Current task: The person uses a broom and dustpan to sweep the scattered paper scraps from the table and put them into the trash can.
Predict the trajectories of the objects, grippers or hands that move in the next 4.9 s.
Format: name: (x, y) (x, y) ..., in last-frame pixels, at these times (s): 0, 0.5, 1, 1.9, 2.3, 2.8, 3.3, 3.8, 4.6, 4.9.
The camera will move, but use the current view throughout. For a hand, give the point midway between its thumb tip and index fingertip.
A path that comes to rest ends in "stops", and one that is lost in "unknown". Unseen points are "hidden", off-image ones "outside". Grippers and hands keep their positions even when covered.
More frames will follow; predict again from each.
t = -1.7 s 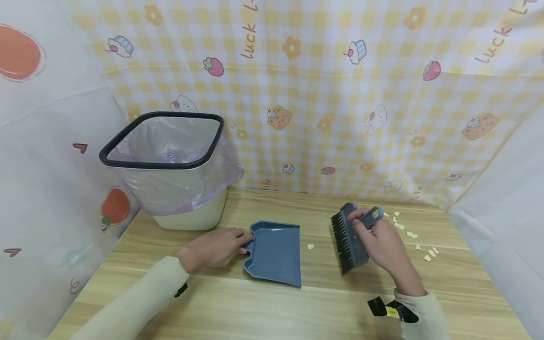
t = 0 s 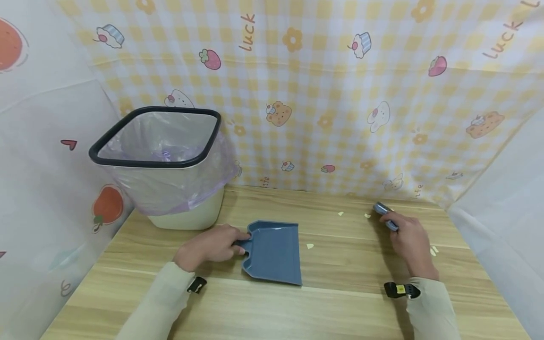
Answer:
blue hand brush: (387, 217) (364, 217) (347, 227) (358, 233) (376, 240) (366, 248) (334, 254) (314, 255) (311, 244) (319, 242)
pale yellow paper scraps: (398, 222) (398, 222) (398, 222) (398, 222) (398, 222) (343, 251) (318, 248) (302, 253) (278, 266) (278, 266)
right hand: (388, 224) (361, 223) (351, 234) (360, 241) (365, 232) (351, 236) (319, 239) (303, 239) (312, 229) (322, 224)

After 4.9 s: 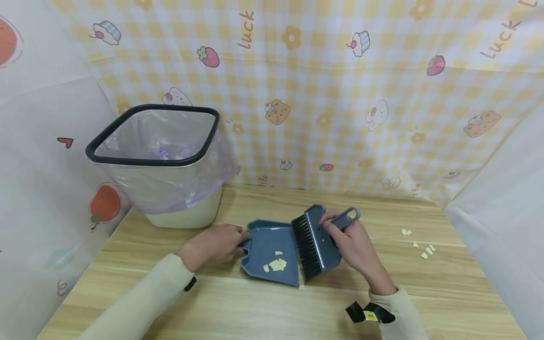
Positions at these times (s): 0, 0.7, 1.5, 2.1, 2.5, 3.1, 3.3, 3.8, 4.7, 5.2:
blue dustpan: (271, 251) (270, 252) (273, 232) (278, 211) (271, 182) (221, 134) (202, 130) (153, 119) (151, 111) (157, 106)
blue hand brush: (317, 241) (345, 244) (342, 247) stops
pale yellow paper scraps: (276, 264) (276, 265) (280, 246) (288, 225) (284, 195) (238, 141) (222, 135) (173, 123) (160, 141) hidden
left hand: (241, 248) (240, 246) (237, 233) (235, 213) (230, 183) (174, 133) (156, 129) (102, 122) (101, 108) (107, 102)
right hand: (321, 223) (344, 221) (338, 225) stops

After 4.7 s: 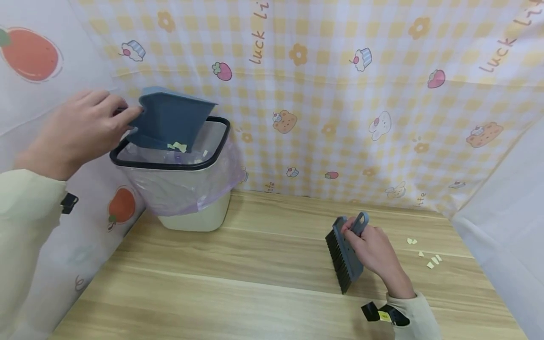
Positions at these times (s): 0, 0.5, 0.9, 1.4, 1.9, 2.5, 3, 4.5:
blue dustpan: (170, 119) (175, 115) (170, 111) (180, 121) (209, 142) (230, 150) (253, 173) (289, 240)
left hand: (127, 117) (132, 111) (127, 113) (137, 130) (169, 145) (189, 154) (210, 174) (257, 236)

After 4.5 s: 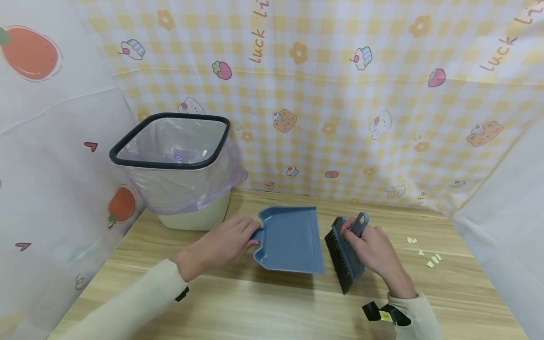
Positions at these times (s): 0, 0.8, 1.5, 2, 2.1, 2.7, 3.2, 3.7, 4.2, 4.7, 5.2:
blue dustpan: (289, 240) (292, 254) (295, 261) stops
blue hand brush: (344, 252) (344, 252) (345, 252) (345, 252) (345, 251) (346, 252) (346, 254) (380, 243) (458, 244) (435, 236) (407, 242)
pale yellow paper scraps: (427, 253) (427, 253) (427, 253) (427, 253) (427, 253) (427, 253) (427, 253) (427, 253) (427, 253) (427, 253) (405, 251)
left hand: (257, 235) (262, 247) (267, 255) stops
right hand: (341, 232) (340, 232) (341, 231) (341, 231) (341, 231) (341, 232) (341, 238) (379, 228) (453, 233) (433, 238) (401, 234)

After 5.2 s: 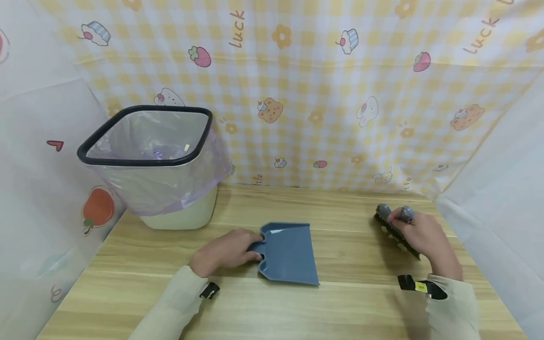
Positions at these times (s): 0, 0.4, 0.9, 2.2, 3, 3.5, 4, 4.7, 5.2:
blue hand brush: (396, 229) (365, 232) (345, 238) (348, 246) (320, 248) (343, 242) (339, 246) (334, 247) (316, 248)
pale yellow paper scraps: (394, 238) (365, 242) (343, 251) (333, 251) (305, 254) (303, 255) (303, 255) (299, 256) (294, 256)
right hand: (390, 222) (361, 230) (345, 241) (340, 230) (317, 232) (337, 226) (332, 231) (324, 231) (307, 234)

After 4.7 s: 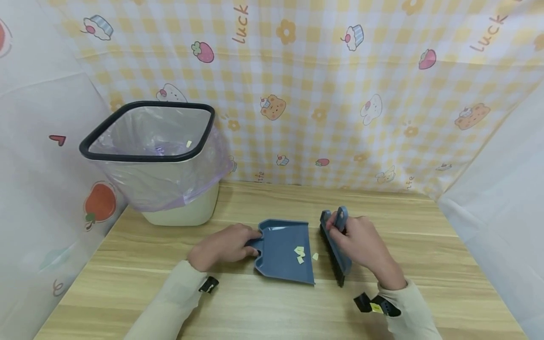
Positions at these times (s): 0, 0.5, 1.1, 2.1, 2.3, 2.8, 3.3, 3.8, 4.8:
blue dustpan: (285, 251) (283, 250) (285, 251) (284, 236) (285, 231) (288, 217) (268, 172) (224, 136) (134, 124)
blue hand brush: (336, 246) (318, 246) (322, 237) (330, 244) (332, 244) (336, 246) (331, 244) stops
pale yellow paper scraps: (301, 254) (295, 254) (295, 254) (290, 240) (291, 237) (295, 220) (277, 176) (234, 138) (145, 126)
left hand: (256, 251) (257, 250) (258, 247) (251, 233) (250, 227) (249, 213) (225, 166) (176, 134) (81, 126)
right hand: (326, 229) (309, 232) (324, 219) (326, 225) stops

